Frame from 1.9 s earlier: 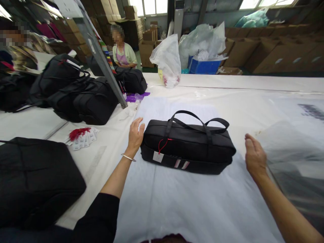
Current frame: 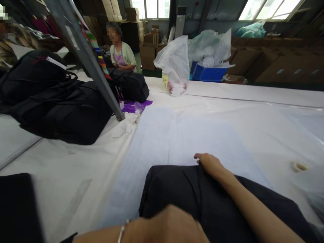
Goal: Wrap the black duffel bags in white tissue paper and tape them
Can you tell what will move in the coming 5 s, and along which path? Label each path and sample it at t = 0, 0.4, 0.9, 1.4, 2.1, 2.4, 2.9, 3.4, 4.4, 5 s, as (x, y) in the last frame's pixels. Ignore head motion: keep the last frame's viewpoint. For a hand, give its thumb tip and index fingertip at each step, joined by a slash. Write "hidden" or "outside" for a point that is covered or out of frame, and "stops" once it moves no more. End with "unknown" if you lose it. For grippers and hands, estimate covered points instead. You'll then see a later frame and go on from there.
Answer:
black duffel bag with red tag string: (218, 206) (198, 184) (195, 175) (193, 180) (213, 197) (227, 223) (218, 237) stops
white tissue paper sheet: (182, 152) (182, 152) (182, 152) (186, 143) (201, 142) (208, 148) (191, 183) (222, 201) (216, 193) (214, 216)
left hand: outside (163, 115)/(159, 111) (175, 115)/(174, 109) (174, 108)/(174, 108) (186, 119)/(184, 119) (218, 175)/(212, 175) outside outside (230, 174)/(219, 163) outside/(189, 203)
right hand: (201, 160)/(195, 157) (203, 166)/(194, 159) (205, 162)/(192, 154) (205, 166)/(192, 157) (197, 158)/(190, 150) (222, 161)/(213, 149) (220, 174)/(206, 135) (278, 237)/(253, 186) outside/(250, 216) outside

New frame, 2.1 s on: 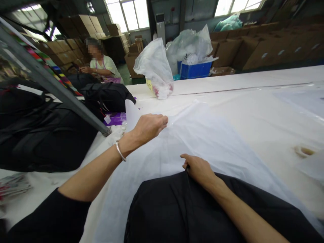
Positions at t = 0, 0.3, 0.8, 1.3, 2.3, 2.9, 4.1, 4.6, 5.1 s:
black duffel bag with red tag string: (213, 213) outside outside stops
white tissue paper sheet: (187, 148) (184, 145) (177, 172) (203, 178) (202, 183) (202, 196) (197, 194) (190, 197) (184, 189)
left hand: (165, 125)/(164, 125) (187, 206)/(184, 203) outside outside (221, 185)/(211, 170) outside/(167, 242) outside outside/(205, 223) outside/(200, 215)
right hand: (189, 166)/(180, 157) (210, 170)/(199, 155) (199, 196)/(183, 143) outside/(247, 202) outside outside outside outside outside/(296, 235)

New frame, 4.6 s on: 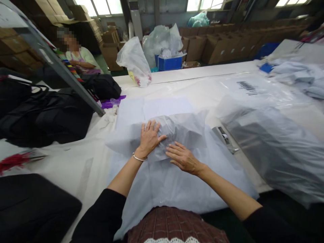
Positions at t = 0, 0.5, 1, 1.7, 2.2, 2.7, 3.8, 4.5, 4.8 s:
white tissue paper sheet: (163, 138) (162, 136) (164, 136) (164, 134) (165, 134) (165, 134) (168, 148) (162, 166) (159, 163)
left hand: (165, 133)/(160, 122) (163, 135)/(159, 123) (163, 135)/(158, 124) (164, 138)/(160, 126) (163, 145)/(161, 128) (163, 147)/(162, 127) (165, 145)/(159, 124) (163, 146)/(162, 128) (160, 147)/(160, 129)
right hand: (173, 158)/(167, 154) (208, 131)/(202, 135) (208, 126)/(208, 127) (166, 138)/(166, 124) (173, 144)/(174, 131) (192, 216)/(191, 219) (175, 233)/(172, 223) (172, 218)/(171, 216) (164, 171)/(168, 175)

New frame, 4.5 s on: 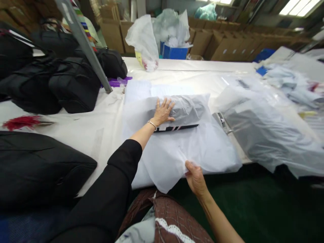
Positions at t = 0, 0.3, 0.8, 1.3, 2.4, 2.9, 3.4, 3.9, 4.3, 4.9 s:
white tissue paper sheet: (175, 132) (173, 128) (173, 114) (170, 109) (169, 106) (174, 103) (178, 108) (176, 112) (180, 107) (176, 112)
left hand: (173, 120)/(174, 103) (170, 121)/(173, 104) (167, 112)/(170, 105) (163, 108)/(162, 97) (129, 111)/(130, 116) (166, 99)/(165, 94) (169, 98)/(166, 94) (168, 99)/(165, 95) (168, 99)/(164, 94) (168, 100)/(166, 98)
right hand: (186, 161)/(183, 162) (184, 127)/(185, 132) (169, 100)/(170, 104) (167, 96)/(166, 97) (166, 98)/(164, 97) (165, 97)/(164, 96) (178, 115)/(177, 106) (221, 120)/(222, 120) (235, 95)/(232, 99) (201, 100)/(202, 104)

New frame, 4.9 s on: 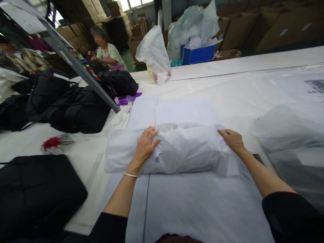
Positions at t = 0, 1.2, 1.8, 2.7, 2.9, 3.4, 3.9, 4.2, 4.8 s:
white tissue paper sheet: (175, 148) (176, 149) (177, 151) (170, 149) (169, 150) (175, 151) (181, 153) (175, 150) (170, 148)
piece of clear tape: hidden hidden hidden hidden (275, 186) (282, 205) (234, 137) (150, 135) (152, 132)
left hand: (158, 139)/(158, 132) (158, 139)/(159, 135) (161, 141)/(160, 135) (160, 139)/(157, 132) (159, 138)/(156, 132) (157, 141)/(155, 135) (161, 144)/(157, 138) stops
right hand: (220, 129)/(223, 134) (197, 133)/(194, 126) (208, 122)/(204, 125) (269, 181)/(268, 184) (278, 185)/(276, 188) (287, 211)/(294, 219) (222, 132)/(225, 136) (150, 136)/(159, 134) (152, 138)/(153, 129)

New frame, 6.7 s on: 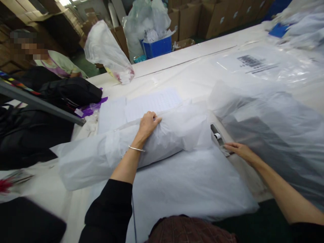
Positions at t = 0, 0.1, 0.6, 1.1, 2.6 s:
piece of clear tape: hidden (222, 146) (237, 154) hidden (160, 118)
right hand: (223, 146)/(223, 146) (223, 146)/(223, 147) (240, 153)/(241, 157) unknown

